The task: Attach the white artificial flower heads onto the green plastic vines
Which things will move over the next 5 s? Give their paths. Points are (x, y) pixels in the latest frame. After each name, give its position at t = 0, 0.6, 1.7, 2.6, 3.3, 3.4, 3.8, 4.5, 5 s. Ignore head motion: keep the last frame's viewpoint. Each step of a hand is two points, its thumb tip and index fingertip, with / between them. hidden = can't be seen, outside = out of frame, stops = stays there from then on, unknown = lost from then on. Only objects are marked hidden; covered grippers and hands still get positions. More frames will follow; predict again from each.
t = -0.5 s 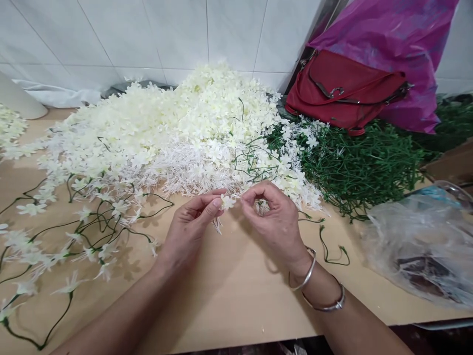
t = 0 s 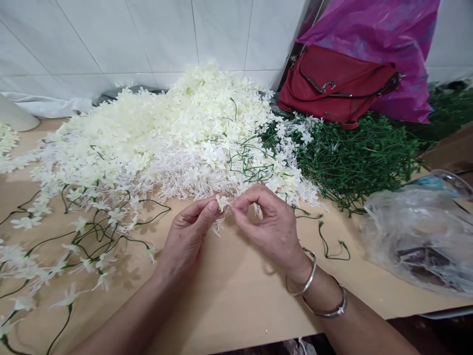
white artificial flower head: (222, 203) (222, 209) (225, 209) (260, 179) (251, 186) (251, 184) (257, 183) (262, 187) (236, 203)
green plastic vine stem: hidden hidden hidden hidden hidden hidden hidden (196, 181) (214, 239)
left hand: (217, 202)/(218, 202) (218, 207)/(220, 201) (222, 207)/(228, 203) (209, 190)/(207, 179) (215, 193)/(216, 198) (219, 196)/(220, 200) (231, 187)/(231, 180) (199, 180)/(197, 182) (219, 221)/(214, 231)
right hand: (238, 206)/(238, 214) (235, 211)/(234, 222) (230, 209)/(226, 212) (259, 183)/(263, 186) (252, 190)/(252, 192) (253, 189)/(253, 192) (258, 186)/(259, 188) (257, 186)/(259, 188) (235, 203)/(240, 204)

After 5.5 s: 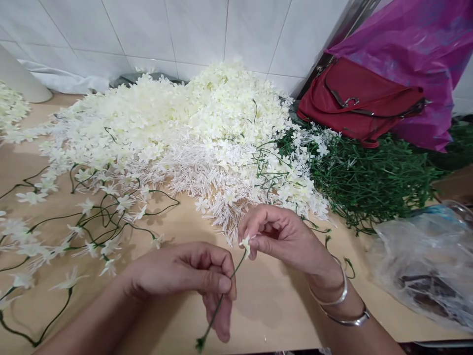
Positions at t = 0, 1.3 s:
white artificial flower head: (245, 244) (243, 219)
green plastic vine stem: (222, 294) (202, 240)
left hand: (241, 280)/(232, 297) (226, 220)/(224, 224)
right hand: (246, 239)/(251, 238) (244, 219)/(248, 221)

